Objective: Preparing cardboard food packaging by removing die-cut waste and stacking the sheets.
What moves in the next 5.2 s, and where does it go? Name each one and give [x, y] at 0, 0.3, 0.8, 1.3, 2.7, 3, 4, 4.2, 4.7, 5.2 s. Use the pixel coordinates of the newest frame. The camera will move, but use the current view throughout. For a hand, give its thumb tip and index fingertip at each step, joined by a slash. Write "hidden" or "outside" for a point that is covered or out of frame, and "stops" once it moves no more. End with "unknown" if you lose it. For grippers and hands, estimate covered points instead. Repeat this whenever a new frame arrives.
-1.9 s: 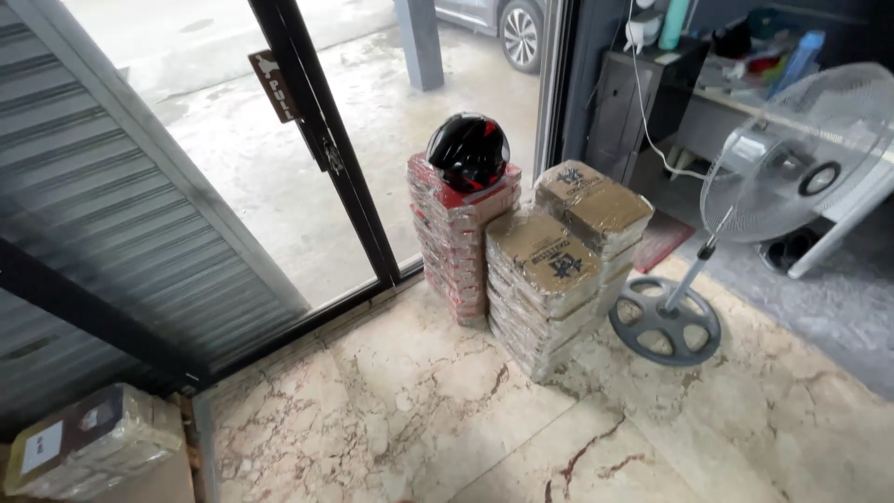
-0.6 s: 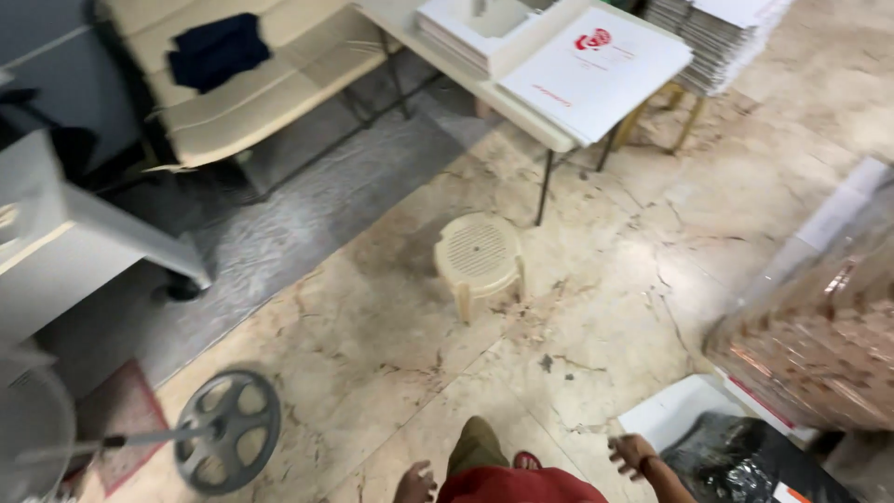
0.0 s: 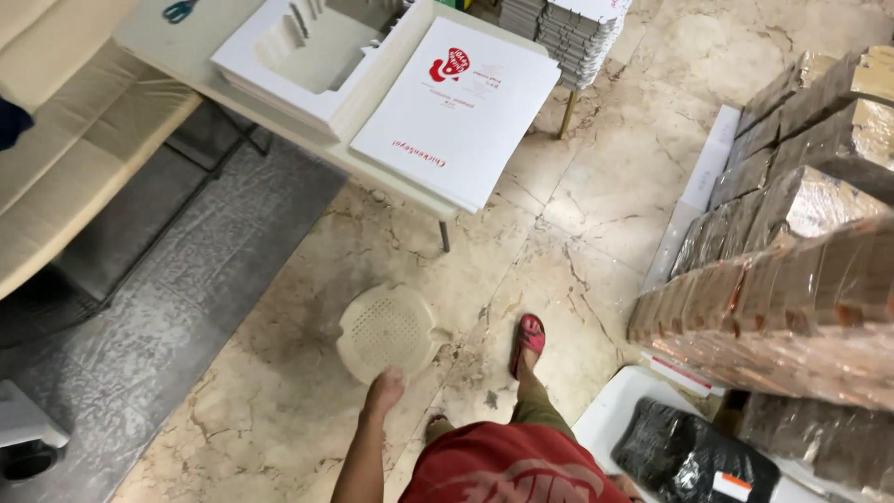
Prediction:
white ChickenSeyo printed die-cut cardboard sheets: [455, 109] [455, 109] [455, 109] [454, 99] [452, 89] [452, 91] [454, 88] [453, 85] [461, 82] [464, 91]
left hand: [400, 380]/[400, 365] [469, 268]/[452, 261] [472, 205]/[449, 223] [474, 191]/[458, 209] [462, 177]/[459, 190] [464, 175]/[464, 187] [466, 169]/[465, 183] [467, 166]/[467, 180] [463, 178]/[463, 191] [468, 203]/[454, 213]
right hand: [586, 486]/[587, 498] [628, 352]/[636, 359] [572, 126]/[575, 122] [547, 82]/[551, 71] [545, 67]/[553, 62] [544, 70]/[552, 64] [543, 69]/[551, 63] [544, 65]/[551, 59] [533, 42]/[538, 61] [540, 44]/[546, 65]

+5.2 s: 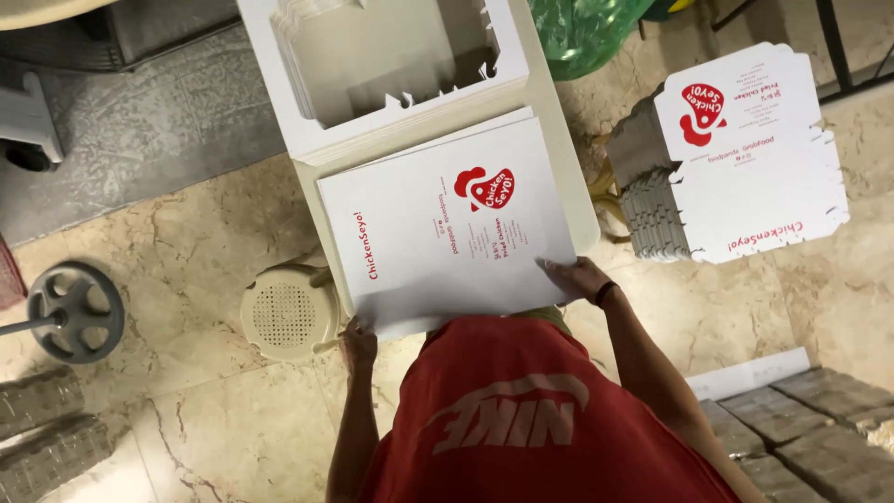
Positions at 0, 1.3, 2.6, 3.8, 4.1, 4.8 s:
left hand: [368, 325]/[358, 316] [367, 314]/[354, 313] [372, 311]/[357, 303] [324, 213]/[321, 214] [326, 210]/[323, 204] [514, 250]/[517, 213]
right hand: [545, 261]/[550, 268] [555, 270]/[575, 266] [550, 256]/[551, 260] [549, 266]/[554, 279] [546, 263]/[548, 274] [538, 276]/[543, 274]

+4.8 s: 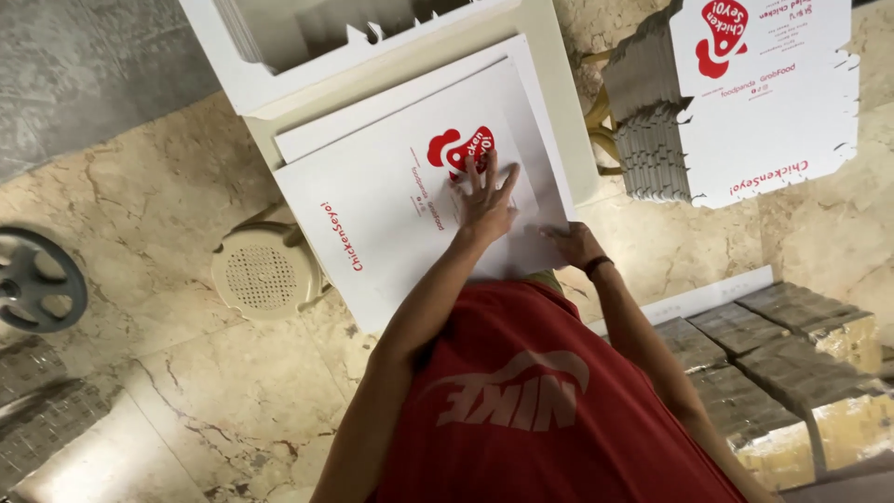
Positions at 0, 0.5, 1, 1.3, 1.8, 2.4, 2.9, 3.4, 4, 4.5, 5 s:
white ChickenSeyo printed die-cut cardboard sheets: [429, 196] [431, 196] [430, 205] [431, 199] [431, 203] [436, 195] [446, 192] [448, 199] stops
left hand: [513, 211]/[516, 168] [501, 213]/[512, 172] [487, 199]/[501, 148] [484, 186]/[495, 127] [481, 175]/[497, 139] [474, 212]/[468, 149] [466, 222]/[479, 176] [448, 256]/[480, 216] [434, 251]/[472, 225] [444, 246]/[484, 212] [445, 255]/[476, 223]
right hand: [539, 235]/[544, 232] [536, 206]/[539, 203] [510, 148]/[523, 149] [501, 90]/[502, 97] [497, 105]/[508, 115] [553, 204]/[556, 204] [625, 234]/[577, 231] [502, 265]/[499, 262] [473, 281]/[465, 276] [476, 267]/[475, 272] [480, 267]/[474, 273]

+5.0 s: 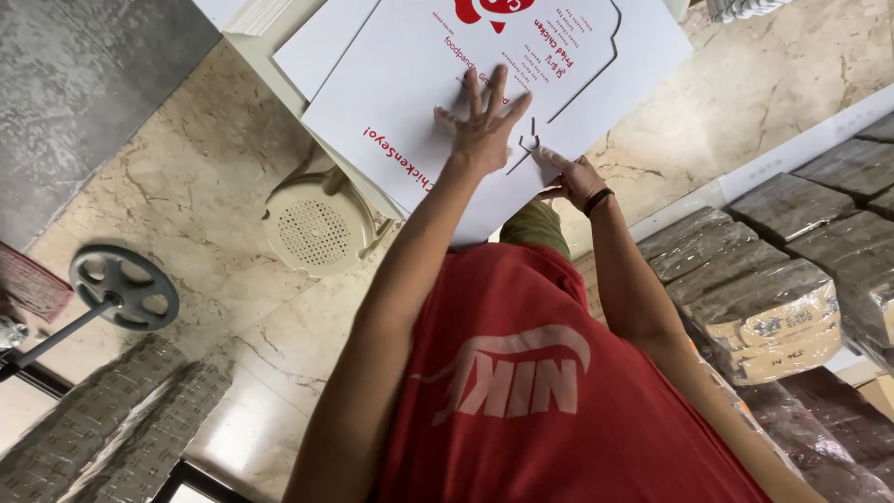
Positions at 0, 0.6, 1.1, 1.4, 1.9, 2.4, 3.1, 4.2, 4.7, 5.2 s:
white ChickenSeyo printed die-cut cardboard sheets: [489, 81] [507, 82] [496, 95] [486, 100] [480, 101] [479, 132] [526, 127] [571, 213] [537, 227] [516, 223]
left hand: [498, 146]/[527, 96] [479, 181]/[511, 158] [479, 179]/[512, 162] [477, 184]/[508, 163] [483, 185]/[510, 155] [442, 179]/[509, 157] [404, 113]/[390, 95] [483, 225]/[487, 203] unknown
right hand: [542, 151]/[536, 163] [519, 165]/[525, 163] [518, 170]/[517, 171] [519, 161]/[535, 140] [520, 179]/[514, 182] [493, 208]/[526, 238] [543, 200]/[555, 196] [670, 174]/[674, 150] unknown

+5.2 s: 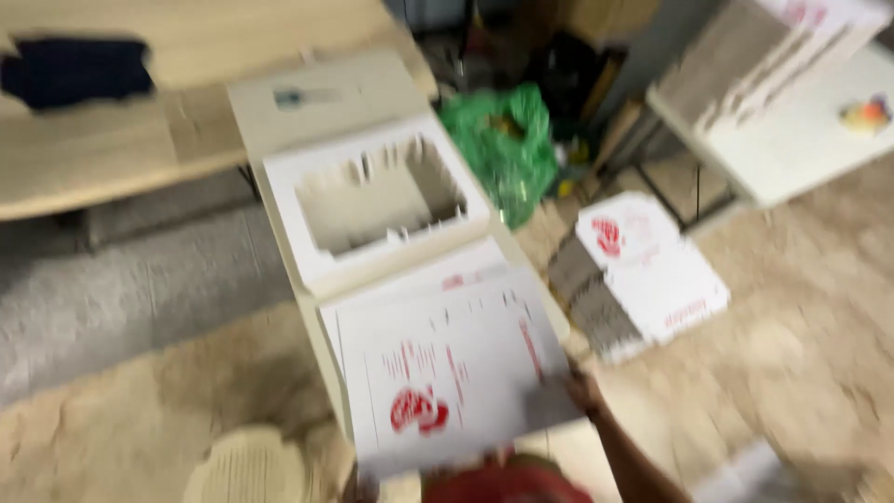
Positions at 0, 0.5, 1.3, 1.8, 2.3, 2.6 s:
white ChickenSeyo printed die-cut cardboard sheets: [454, 366] [460, 285] [491, 233] [491, 213] [487, 219] [490, 226]
left hand: [370, 467]/[357, 452] [425, 391]/[407, 373] [522, 330]/[514, 297] [524, 318]/[513, 293] [522, 320]/[514, 299] [529, 333]/[518, 301]
right hand: [561, 375]/[560, 361] [539, 312]/[544, 314] [517, 279]/[525, 279] [523, 281]/[528, 288] [527, 291]/[538, 300] [532, 304]/[536, 312]

